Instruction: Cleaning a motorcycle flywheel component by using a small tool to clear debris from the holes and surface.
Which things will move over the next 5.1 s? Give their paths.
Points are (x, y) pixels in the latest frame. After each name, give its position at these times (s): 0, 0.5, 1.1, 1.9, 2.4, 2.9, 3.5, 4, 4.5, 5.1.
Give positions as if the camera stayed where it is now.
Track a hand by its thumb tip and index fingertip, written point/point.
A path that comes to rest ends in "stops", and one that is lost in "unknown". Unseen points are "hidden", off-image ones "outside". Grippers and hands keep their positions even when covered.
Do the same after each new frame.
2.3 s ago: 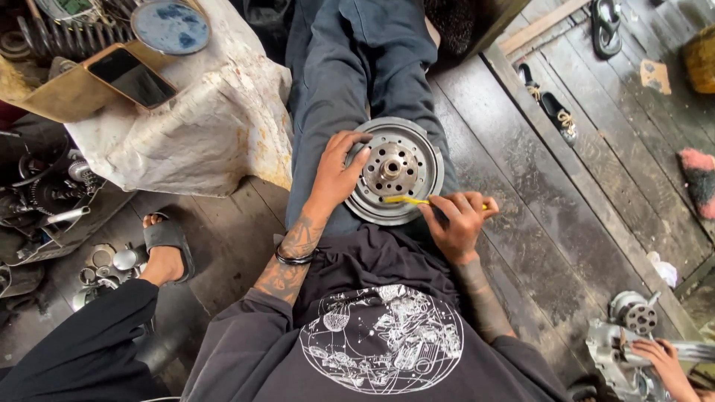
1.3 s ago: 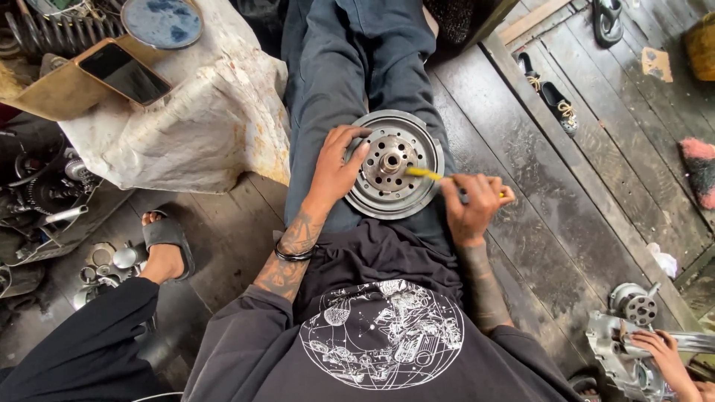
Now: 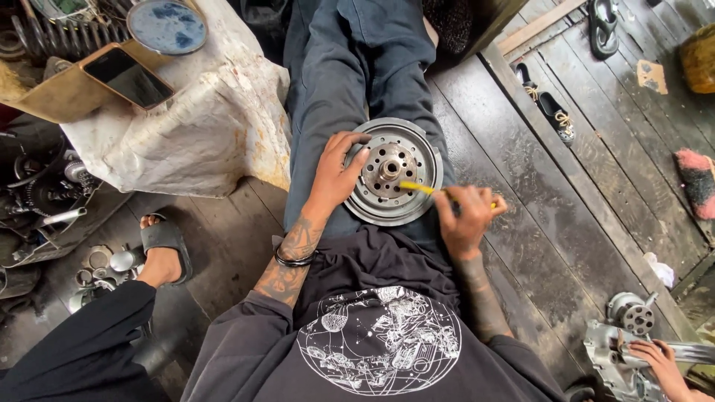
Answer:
right hand: (434, 189)/(443, 190) (444, 182)/(453, 184) (439, 182)/(448, 184) (423, 196)/(431, 194) (421, 196)/(430, 196) (439, 183)/(447, 183) (436, 184)/(445, 185) (428, 188)/(437, 187) (423, 201)/(433, 200) (427, 191)/(435, 191)

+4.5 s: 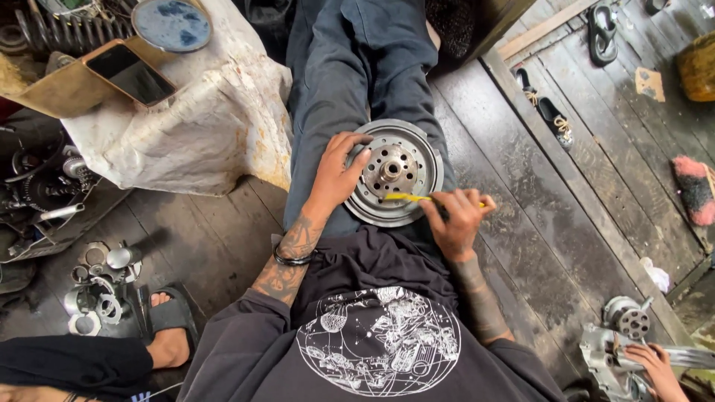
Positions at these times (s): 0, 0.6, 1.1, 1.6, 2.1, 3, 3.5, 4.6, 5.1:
small yellow brush: (436, 200) (440, 190) (449, 181) (433, 194) (460, 182) (433, 197) (439, 190) (459, 183) (448, 191)
right hand: (421, 197)/(431, 197) (425, 187)/(433, 187) (436, 176)/(445, 177) (419, 192)/(428, 191) (457, 175)/(460, 177) (414, 192)/(426, 189) (424, 188)/(434, 188) (457, 178)/(459, 180) (443, 186)/(450, 185)

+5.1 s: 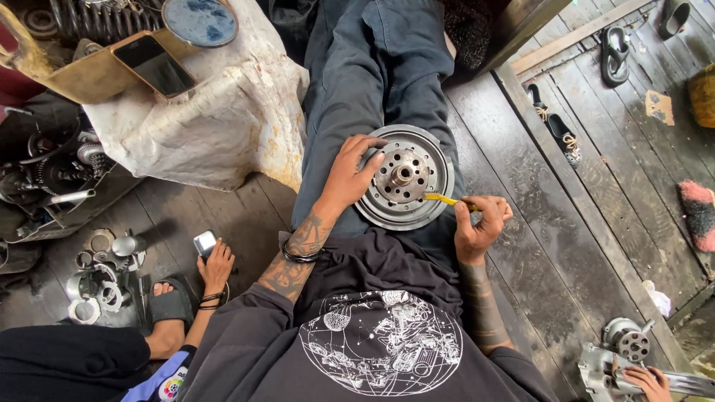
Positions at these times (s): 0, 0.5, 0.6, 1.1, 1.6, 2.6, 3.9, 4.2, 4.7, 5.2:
small yellow brush: (460, 204) (463, 195) (455, 201) (461, 197) (441, 206) (461, 193) (465, 195) (463, 193) (449, 204) (450, 203)
right hand: (456, 199)/(463, 198) (459, 189)/(464, 191) (445, 193)/(453, 196) (450, 190)/(459, 193) (430, 201)/(439, 203) (448, 186)/(457, 188) (455, 188)/(461, 190) (454, 185)/(461, 187) (436, 198)/(445, 200) (436, 198)/(446, 199)

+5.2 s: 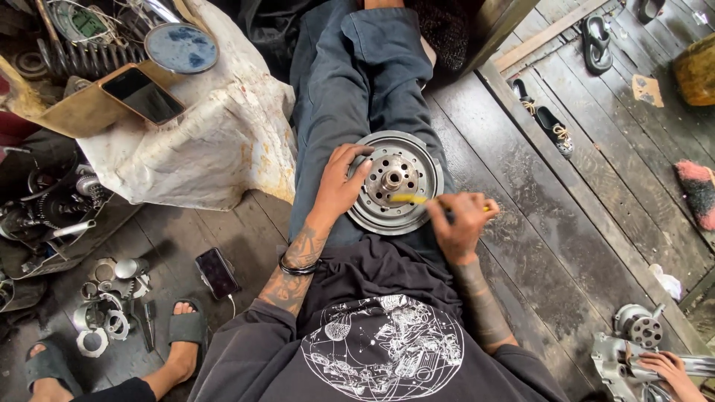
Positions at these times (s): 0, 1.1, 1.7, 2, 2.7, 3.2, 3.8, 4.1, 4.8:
small yellow brush: (440, 203) (440, 201) (427, 210) (431, 210) (433, 207) (451, 192) stops
right hand: (426, 200)/(436, 200) (425, 198)/(435, 198) (413, 211)/(423, 208) (417, 210)/(427, 208) (420, 204)/(430, 203) (438, 187)/(447, 187) (446, 181)/(455, 183) (436, 189)/(446, 190) (447, 184)/(455, 186)

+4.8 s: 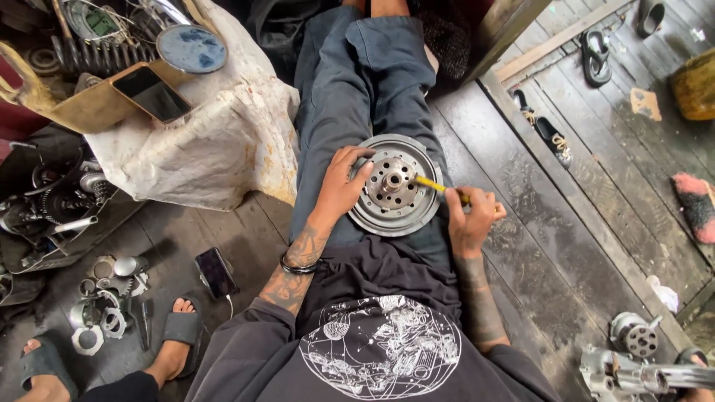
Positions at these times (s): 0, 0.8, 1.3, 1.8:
small yellow brush: (454, 194) (435, 210) (451, 196) (432, 211)
right hand: (447, 189)/(455, 191) (420, 208)/(430, 207) (440, 190)/(449, 191) (416, 210)/(428, 209)

